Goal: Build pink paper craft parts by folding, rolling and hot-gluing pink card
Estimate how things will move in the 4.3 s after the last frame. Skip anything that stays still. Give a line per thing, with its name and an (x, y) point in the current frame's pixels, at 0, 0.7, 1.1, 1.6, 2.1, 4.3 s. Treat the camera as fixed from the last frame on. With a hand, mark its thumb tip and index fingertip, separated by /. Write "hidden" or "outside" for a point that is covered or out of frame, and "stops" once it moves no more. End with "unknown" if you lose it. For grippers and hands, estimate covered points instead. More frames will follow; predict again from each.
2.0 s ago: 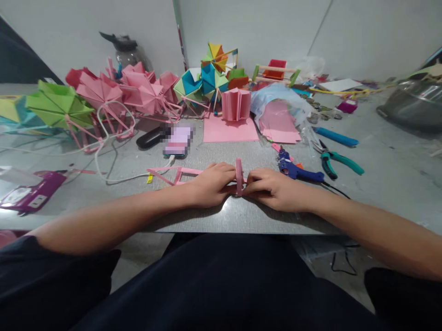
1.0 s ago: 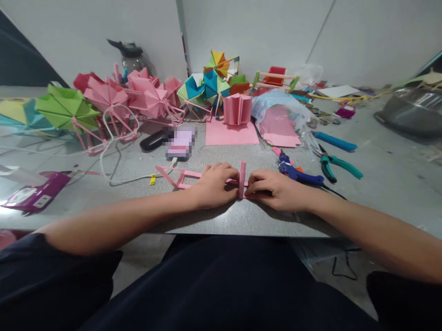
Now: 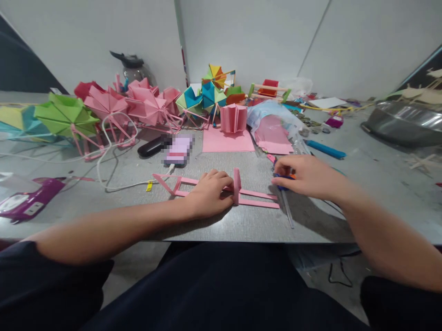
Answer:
blue hot glue gun: (280, 177) (300, 170) (285, 190) (278, 186) (274, 189) (375, 180)
right hand: (271, 182)/(280, 180) (297, 183)/(291, 180) (271, 203)/(282, 202) (269, 197)/(274, 197) (265, 200)/(274, 198) (381, 182)/(374, 172)

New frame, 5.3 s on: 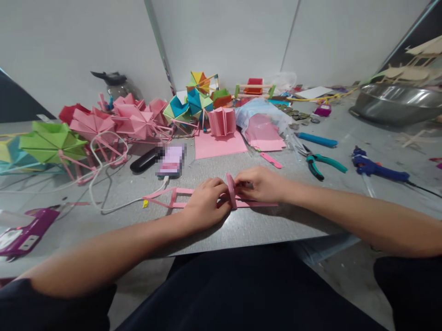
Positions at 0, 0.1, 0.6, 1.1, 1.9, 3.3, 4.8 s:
pink card strip frame with triangular supports: (231, 193) (231, 193) (231, 195) (230, 194) (232, 193) (215, 197) (215, 196)
left hand: (229, 202)/(230, 202) (229, 202)/(230, 201) (230, 200)/(229, 200) (229, 201)/(230, 195) (231, 203)/(231, 197) (180, 194)/(184, 197) (185, 194)/(184, 199)
right hand: (236, 191)/(235, 195) (234, 191)/(234, 195) (237, 192)/(233, 195) (237, 192)/(233, 194) (239, 194)/(233, 200) (247, 186)/(243, 196) (244, 193)/(243, 196)

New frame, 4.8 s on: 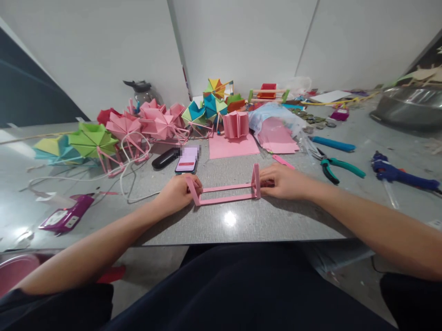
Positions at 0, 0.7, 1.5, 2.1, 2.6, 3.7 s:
left hand: (199, 190)/(198, 194) (199, 190)/(199, 195) (197, 191)/(194, 197) (183, 161)/(186, 157) (188, 151)/(184, 143) (166, 142)/(172, 139)
right hand: (255, 192)/(255, 195) (254, 193)/(252, 196) (253, 193)/(249, 193) (254, 194)/(251, 193) (253, 194)/(248, 193) (257, 184)/(262, 186)

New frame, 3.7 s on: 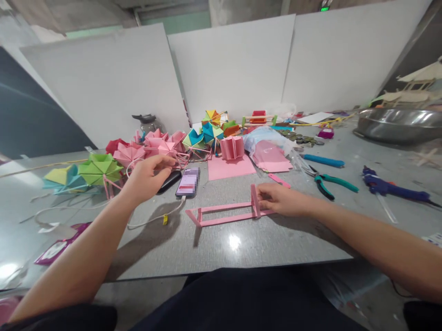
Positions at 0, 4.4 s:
left hand: (170, 168)/(174, 165) (176, 195)/(177, 191)

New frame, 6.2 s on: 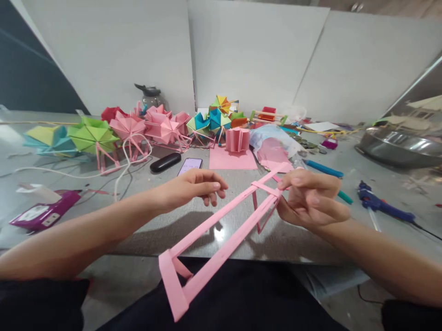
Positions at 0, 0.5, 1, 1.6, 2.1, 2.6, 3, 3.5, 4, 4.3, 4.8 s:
pink card strip frame with triangular supports: (224, 232) (205, 209) (233, 183) (214, 205) stops
left hand: (227, 190)/(224, 191) (226, 168)/(227, 163) (225, 183)/(229, 175) (227, 188)/(231, 184) stops
right hand: (273, 190)/(304, 201) (266, 176)/(278, 182) (242, 198)/(245, 187) (235, 196)/(234, 202) (231, 197)/(236, 202) (232, 196)/(237, 198) (241, 193)/(248, 198) (237, 186)/(244, 196) (237, 195)/(244, 197) (239, 195)/(243, 196) (235, 192)/(244, 199)

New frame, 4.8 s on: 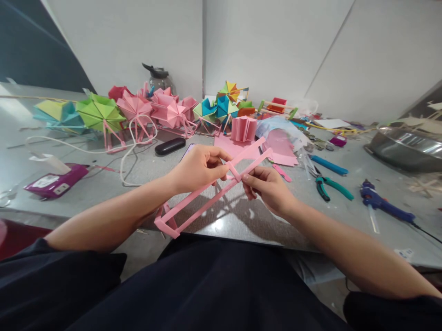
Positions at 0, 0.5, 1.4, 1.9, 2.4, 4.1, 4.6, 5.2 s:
pink card strip frame with triangular supports: (213, 189) (212, 187) (213, 184) (219, 183) (228, 159) (238, 148) (220, 216) (235, 201)
left hand: (230, 171)/(233, 167) (228, 166)/(230, 163) (225, 164)/(230, 160) (227, 164)/(233, 152) (228, 152)/(226, 129) (219, 191)/(221, 194) (223, 179)/(225, 180) (229, 180)/(226, 168)
right hand: (238, 175)/(245, 185) (246, 166)/(254, 174) (268, 147)/(277, 151) (250, 167)/(248, 167) (237, 189)/(237, 188) (232, 201)/(234, 200) (242, 177)/(242, 180) (244, 171)/(239, 173)

